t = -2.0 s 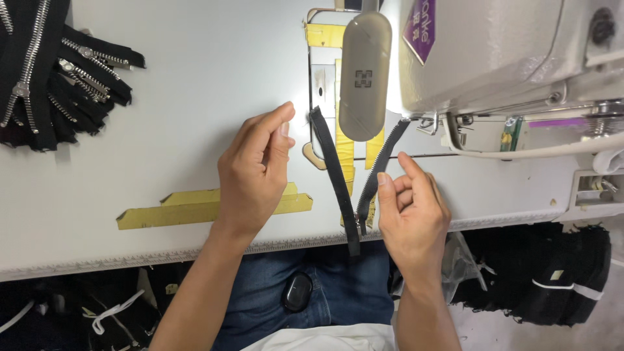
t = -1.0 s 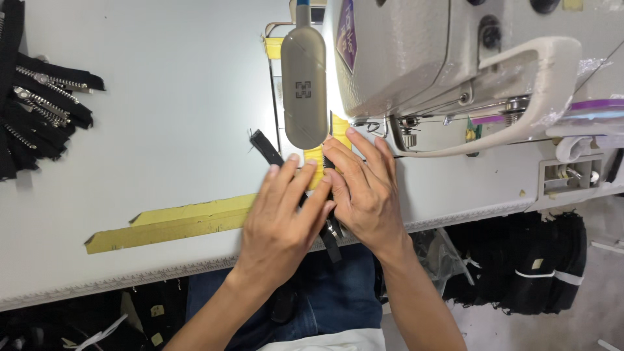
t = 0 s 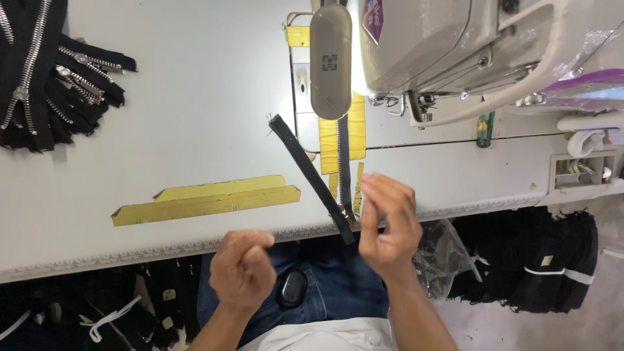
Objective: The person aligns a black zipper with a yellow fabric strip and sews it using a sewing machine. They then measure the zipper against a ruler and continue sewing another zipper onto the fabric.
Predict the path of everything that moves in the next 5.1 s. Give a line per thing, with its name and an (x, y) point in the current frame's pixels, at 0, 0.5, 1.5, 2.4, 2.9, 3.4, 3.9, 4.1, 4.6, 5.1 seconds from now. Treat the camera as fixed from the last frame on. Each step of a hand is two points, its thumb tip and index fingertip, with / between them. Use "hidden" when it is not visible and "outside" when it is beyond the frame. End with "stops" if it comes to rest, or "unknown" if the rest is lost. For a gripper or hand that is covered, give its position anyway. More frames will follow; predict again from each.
black fabric strip: hidden hidden outside (123, 201) (222, 213) (196, 225) (204, 219) stops
left hand: (264, 247)/(262, 232) (311, 180)/(311, 161) outside (244, 265)/(276, 240) (185, 230)/(207, 216) (164, 241)/(182, 225) (176, 230)/(165, 228) (163, 227)/(156, 227) (150, 223)/(143, 229) (143, 219)/(134, 231)
right hand: (370, 197)/(363, 186) (330, 218)/(327, 194) (348, 235)/(356, 218) (288, 248)/(279, 239) (270, 239)/(264, 223) (262, 226)/(255, 221) (273, 216)/(272, 213) (276, 210)/(281, 213) (275, 205)/(281, 211) (275, 203)/(283, 211)

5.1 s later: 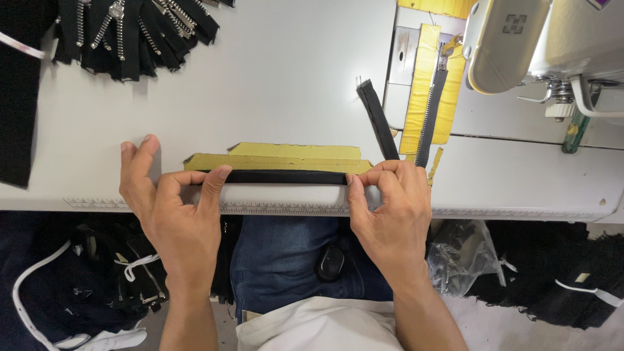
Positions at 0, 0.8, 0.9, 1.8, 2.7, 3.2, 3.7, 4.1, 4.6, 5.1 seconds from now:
left hand: (223, 169)/(207, 180) (227, 168)/(200, 180) (226, 168)/(197, 180) (256, 201)/(242, 186) (263, 203)/(248, 175) (267, 207)/(250, 173) (282, 215)/(269, 177) (299, 218)/(282, 176) stops
right hand: (355, 175)/(362, 185) (355, 176)/(364, 188) (355, 176)/(364, 185) (352, 208)/(341, 194) (341, 205)/(340, 188) (337, 206)/(339, 186) (334, 207)/(338, 183) (339, 207)/(327, 184) (330, 201)/(330, 181) (328, 204)/(331, 180)

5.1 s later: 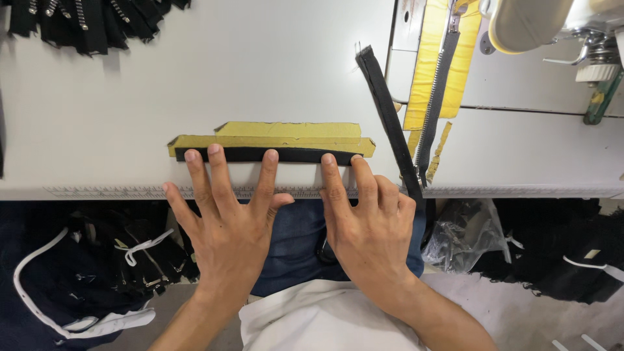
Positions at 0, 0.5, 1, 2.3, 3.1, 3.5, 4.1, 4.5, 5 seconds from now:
left hand: (295, 199)/(273, 154) (291, 199)/(270, 155) (289, 190)/(265, 155) (304, 198)/(293, 155) (298, 188)/(292, 154) (299, 188)/(291, 154) (269, 188)/(244, 149) (200, 185)/(172, 160) (199, 155)/(186, 158)
right hand: (324, 185)/(327, 158) (320, 190)/(328, 160) (315, 192)/(329, 160) (314, 188)/(318, 160) (334, 186)/(338, 161) (348, 187)/(354, 163) (348, 187)/(355, 162) stops

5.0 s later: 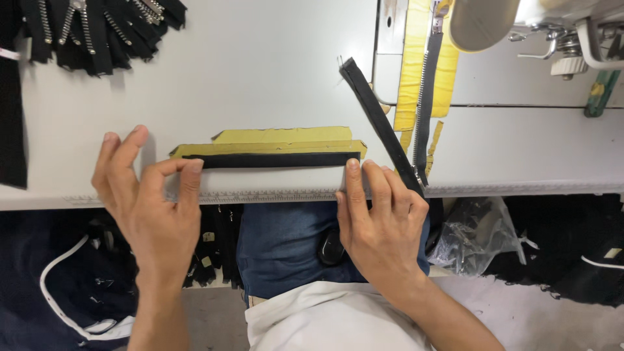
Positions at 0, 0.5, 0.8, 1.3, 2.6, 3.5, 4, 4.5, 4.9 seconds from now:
black fabric strip: (272, 160) (272, 162) (273, 162) (271, 162) (430, 241) (433, 142) (432, 141) (425, 133) (426, 128)
left hand: (198, 162)/(188, 166) (197, 159)/(162, 167) (198, 150)/(166, 160) (328, 173)/(327, 154) (435, 253)/(434, 233) (434, 115)/(425, 111) (429, 113)/(411, 115) (402, 80)/(398, 82) (411, 80)/(404, 81)
right hand: (341, 189)/(351, 163) (344, 188)/(352, 163) (347, 187)/(354, 164) (346, 191)/(356, 162) (472, 233)/(459, 221) (462, 35)/(463, 31) (456, 42)/(473, 34) (458, 43)/(459, 36) (457, 62)/(452, 54)

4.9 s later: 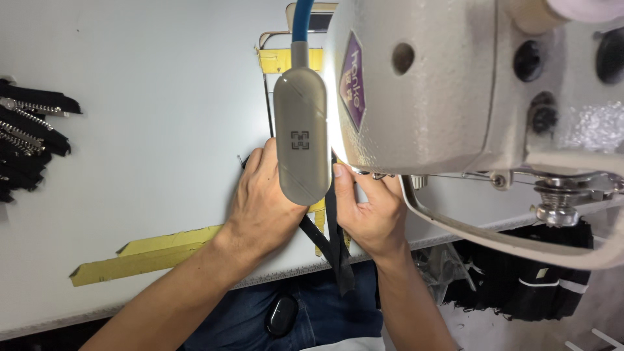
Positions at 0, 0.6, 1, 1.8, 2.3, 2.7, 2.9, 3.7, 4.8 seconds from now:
black metal-toothed zipper: (314, 234) (314, 234) (314, 234) (314, 234) (314, 231) (315, 231) (316, 231) (305, 228) (284, 227)
black fabric strip: (332, 216) (329, 211) (333, 210) (333, 208) (331, 205) (330, 205) (328, 203) (327, 202) (341, 228)
left hand: (312, 172)/(305, 176) (304, 170)/(303, 178) (304, 167)/(303, 178) (316, 164)/(305, 163) (316, 159)/(303, 164) (321, 160)/(304, 155) (321, 162)/(306, 155) (300, 159)/(300, 144) (326, 269)/(324, 248)
right hand: (343, 164)/(337, 157) (345, 170)/(337, 157) (352, 168)/(340, 157) (350, 166)/(334, 149) (346, 160)/(333, 145) (339, 162)/(330, 142) (335, 164)/(330, 139) (356, 179)/(353, 150) (353, 286)/(356, 278)

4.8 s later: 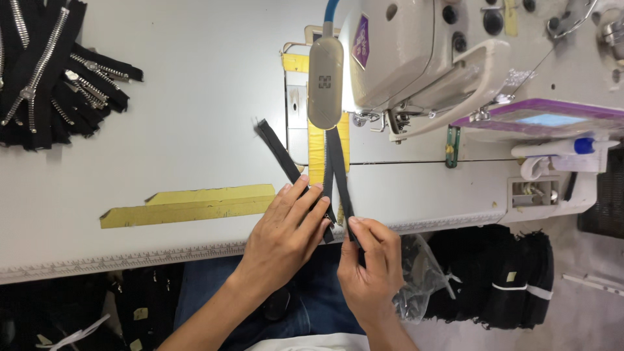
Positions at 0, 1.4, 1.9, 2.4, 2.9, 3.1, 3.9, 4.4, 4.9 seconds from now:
black metal-toothed zipper: (296, 178) (308, 193) (310, 194) (313, 194) (310, 186) (310, 184) (314, 186) (308, 185) (308, 184)
black fabric strip: (341, 183) (329, 170) (331, 170) (334, 173) (353, 186) (349, 184) (340, 179) (334, 177) (334, 181)
left hand: (327, 218)/(327, 199) (291, 126)/(322, 112) (292, 127)/(324, 107) (305, 126)/(314, 124) (324, 251)/(327, 237) (336, 229)/(345, 221) (352, 228)/(357, 235) (340, 230)/(352, 234) (337, 235)/(344, 244)
right hand: (350, 231)/(353, 221) (340, 230)/(332, 219) (341, 230)/(335, 218) (344, 230)/(344, 219) (367, 237)/(365, 230) (360, 240)/(366, 232) (356, 249)/(371, 246) (368, 236)/(372, 228) (358, 231)/(364, 221)

